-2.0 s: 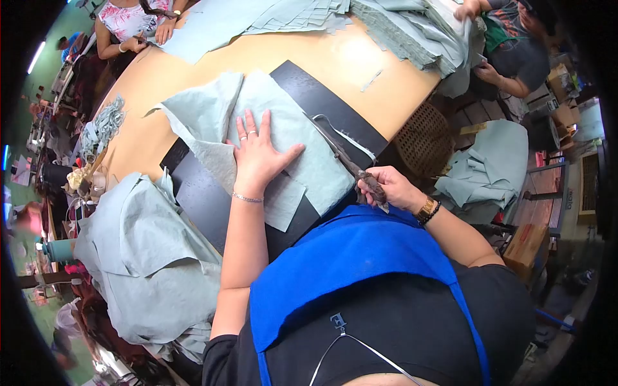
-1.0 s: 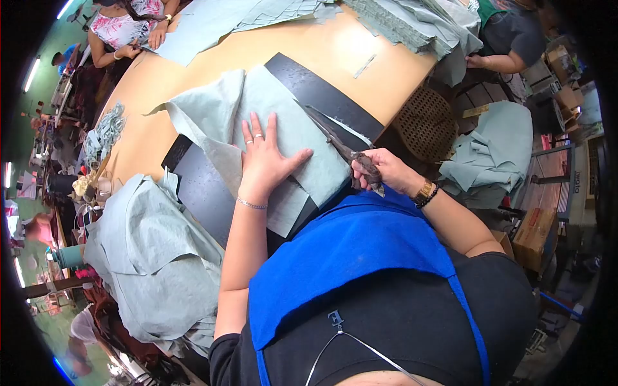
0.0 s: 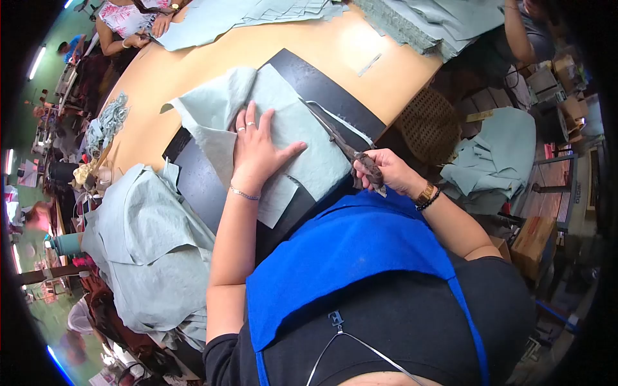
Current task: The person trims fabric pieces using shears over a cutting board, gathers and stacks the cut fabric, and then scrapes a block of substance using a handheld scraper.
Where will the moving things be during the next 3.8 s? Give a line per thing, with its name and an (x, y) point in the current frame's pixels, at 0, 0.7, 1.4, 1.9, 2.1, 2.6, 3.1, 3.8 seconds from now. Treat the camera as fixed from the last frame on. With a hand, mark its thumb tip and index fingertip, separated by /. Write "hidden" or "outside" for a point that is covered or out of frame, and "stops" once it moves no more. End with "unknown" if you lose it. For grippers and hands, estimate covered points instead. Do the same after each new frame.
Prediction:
pale green fabric piece: (266, 138) (271, 149) (273, 154) (274, 156) stops
left hand: (302, 146)/(272, 111) (314, 165)/(281, 124) (325, 178)/(292, 136) unknown

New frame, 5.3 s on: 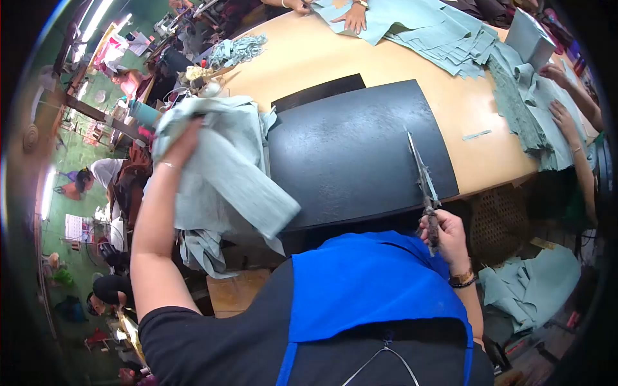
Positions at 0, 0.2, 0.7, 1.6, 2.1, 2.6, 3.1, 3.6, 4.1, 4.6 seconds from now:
large metal shears: (426, 193) (455, 181) (501, 127) stops
pale green fabric piece: (217, 159) (195, 168) (197, 171) (197, 171) (197, 171) (197, 171) (197, 171) (197, 171) (197, 171) hidden
long thin fabric trimmings: (428, 179) (428, 179) (428, 179) (476, 208) hidden hidden hidden hidden hidden hidden
stack of pale green fabric panels: (444, 39) (444, 39) (444, 39) (444, 39) (442, 34) (433, 32) (399, 56) (386, 125) (371, 135) (352, 132)
left hand: (202, 121)/(202, 118) (180, 152)/(169, 144) (199, 159)/(186, 155) (386, 142)/(379, 114) (387, 140)/(380, 112) (388, 139)/(380, 110) (342, 101)/(350, 97) (352, 170)/(342, 150) (333, 159)/(347, 166) (317, 158)/(311, 131)
right hand: (426, 218)/(422, 220) (455, 198)/(451, 200) (504, 145)/(508, 146) (486, 179)/(490, 179) (462, 38)/(482, 57) (446, 25)/(453, 33) (388, 79)/(400, 73) (358, 204)/(344, 206) (401, 167)/(428, 134) (411, 156)/(405, 154)

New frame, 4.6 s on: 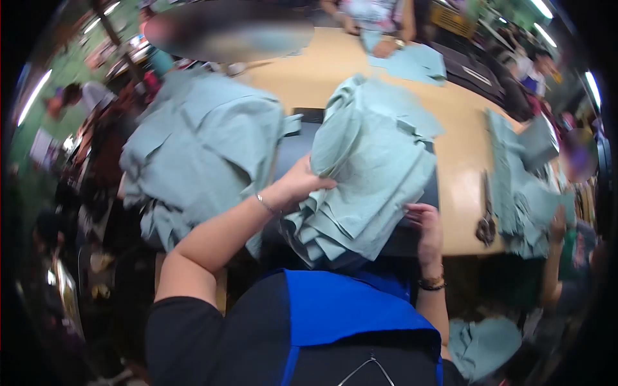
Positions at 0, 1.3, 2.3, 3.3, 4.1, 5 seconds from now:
stack of pale green fabric panels: (362, 169) (209, 146) stops
container crusted with yellowish substance: (232, 52) (232, 52) (232, 52) (232, 52) (234, 54) (252, 49)
right hand: (420, 213)/(412, 209) (487, 210)/(492, 207) (468, 254)/(471, 251) (448, 222)/(452, 217) stops

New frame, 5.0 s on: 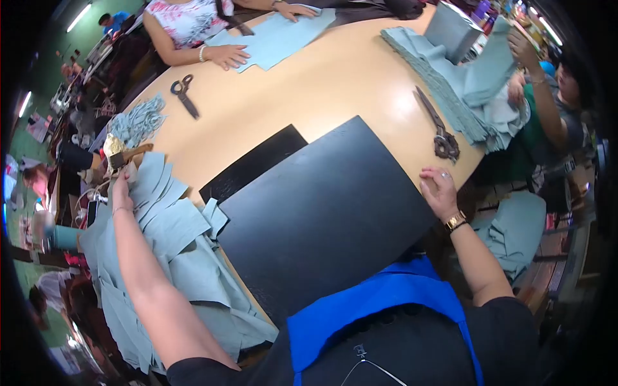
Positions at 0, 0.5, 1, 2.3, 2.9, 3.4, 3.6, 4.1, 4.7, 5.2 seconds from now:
loose bundle of pale green fabric: (514, 232) (514, 232) (507, 239) (529, 252) (420, 44) (370, 15) stops
container crusted with yellowish substance: (120, 154) (171, 149) (286, 168) (402, 179) (390, 175) (388, 173) (398, 180) (411, 188) stops
wooden-handled brush-like scraper: (129, 155) (180, 154) (300, 182) (407, 212) (398, 209) (396, 207) (414, 211) (408, 214) (434, 235) (430, 213)
left hand: (123, 169)/(128, 175) (159, 169)/(165, 170) (254, 192)/(259, 182) (364, 198)/(373, 194) (366, 197)/(373, 195) (369, 197)/(372, 197) (386, 207)/(377, 198) (398, 210)/(357, 162) (397, 207)/(368, 164) (398, 202)/(368, 165)
right hand: (425, 183)/(425, 177) (426, 186)/(427, 179) (536, 242)/(538, 252) (558, 244)/(558, 243) outside (406, 83)/(395, 83) (421, 196)/(426, 183) (404, 210)/(396, 206) (424, 233)/(420, 215) (411, 214)/(407, 193)

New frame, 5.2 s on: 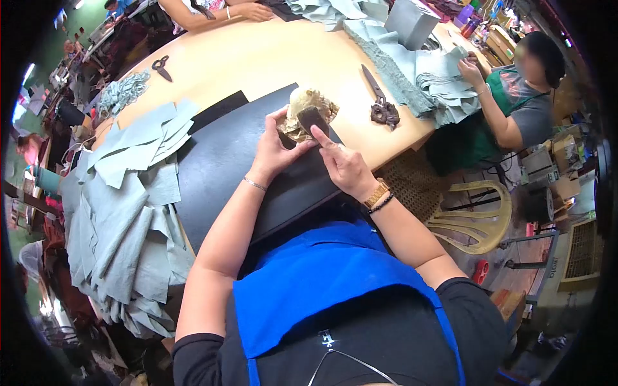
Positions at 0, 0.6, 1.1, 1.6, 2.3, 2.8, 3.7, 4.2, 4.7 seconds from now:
container crusted with yellowish substance: (307, 114) (305, 116) (307, 115) (304, 114) (302, 113) (324, 91) (359, 81) stops
wooden-handled brush-like scraper: (319, 130) (352, 119) (340, 118) (352, 119) (345, 133) (385, 134) (348, 144) (359, 140) (352, 150)
left hand: (312, 143)/(286, 111) (311, 142)/(286, 110) (312, 141)/(285, 110) (310, 140)/(283, 110) (305, 139)/(280, 110) (329, 112)/(303, 88) (330, 129)/(341, 128) (350, 124)/(355, 121) (329, 131)/(343, 135)
right hand: (325, 154)/(315, 130) (358, 135)/(364, 111) (341, 128)/(342, 110) (359, 137)/(357, 112) (353, 153)/(345, 131) (388, 145)/(387, 132) (354, 150)/(347, 150) (363, 150)/(352, 156) (362, 156)/(353, 145)

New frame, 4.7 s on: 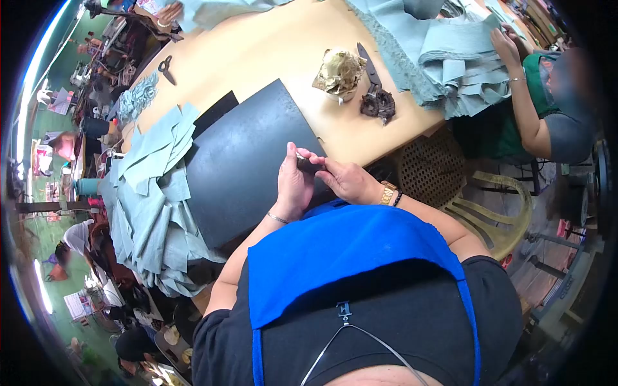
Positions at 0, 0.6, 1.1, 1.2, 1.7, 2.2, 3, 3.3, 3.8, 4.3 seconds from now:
wooden-handled brush-like scraper: (313, 166) (303, 165) (307, 167) (305, 169) (314, 159) (315, 211) (331, 186) (329, 212) (347, 156) (355, 127)
left hand: (290, 148)/(305, 151) (281, 148)/(297, 154) (284, 154)/(299, 154) (281, 153)/(295, 159) (286, 158)/(292, 151) (296, 234)/(271, 227) (318, 203)/(291, 204) (313, 230)/(290, 231) (309, 155)/(302, 162) (278, 166)/(275, 177)
right hand: (320, 173)/(316, 159) (313, 175)/(312, 170) (313, 175)/(311, 165) (312, 179)/(310, 169) (323, 169)/(325, 149) (344, 215)/(350, 196) (355, 191)/(359, 173) (357, 209)/(359, 194) (360, 167)/(372, 153) (359, 151)/(358, 127)

